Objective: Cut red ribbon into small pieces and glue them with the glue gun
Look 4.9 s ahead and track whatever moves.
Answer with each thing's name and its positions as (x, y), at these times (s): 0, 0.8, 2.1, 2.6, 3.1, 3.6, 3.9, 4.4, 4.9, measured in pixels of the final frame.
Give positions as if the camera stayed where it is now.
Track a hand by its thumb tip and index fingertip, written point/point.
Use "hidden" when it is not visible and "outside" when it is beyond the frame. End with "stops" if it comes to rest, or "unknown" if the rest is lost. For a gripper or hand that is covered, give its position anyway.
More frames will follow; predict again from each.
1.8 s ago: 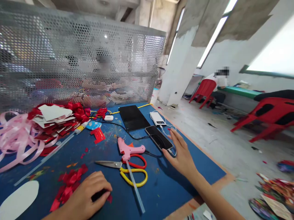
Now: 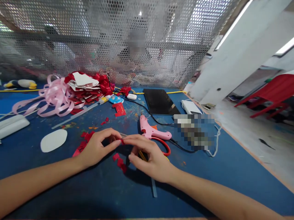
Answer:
small red ribbon piece: (122, 141) (126, 147) (121, 143) (125, 159) (125, 155) (125, 155) (124, 158) (123, 160) (123, 163)
left hand: (121, 140)/(121, 140) (121, 149)/(125, 151) (115, 139)/(116, 141) (118, 154)/(122, 156) (120, 152)/(124, 152) (122, 154)/(123, 152) (120, 154)/(123, 155) (120, 154)/(121, 158) (120, 154)/(121, 159)
right hand: (130, 155)/(122, 144) (130, 145)/(131, 139) (127, 153)/(128, 145) (127, 158)/(126, 161) (126, 157)/(124, 159) (127, 156)/(125, 160) (127, 157)/(124, 161) (127, 159)/(124, 163) (129, 162)/(125, 166)

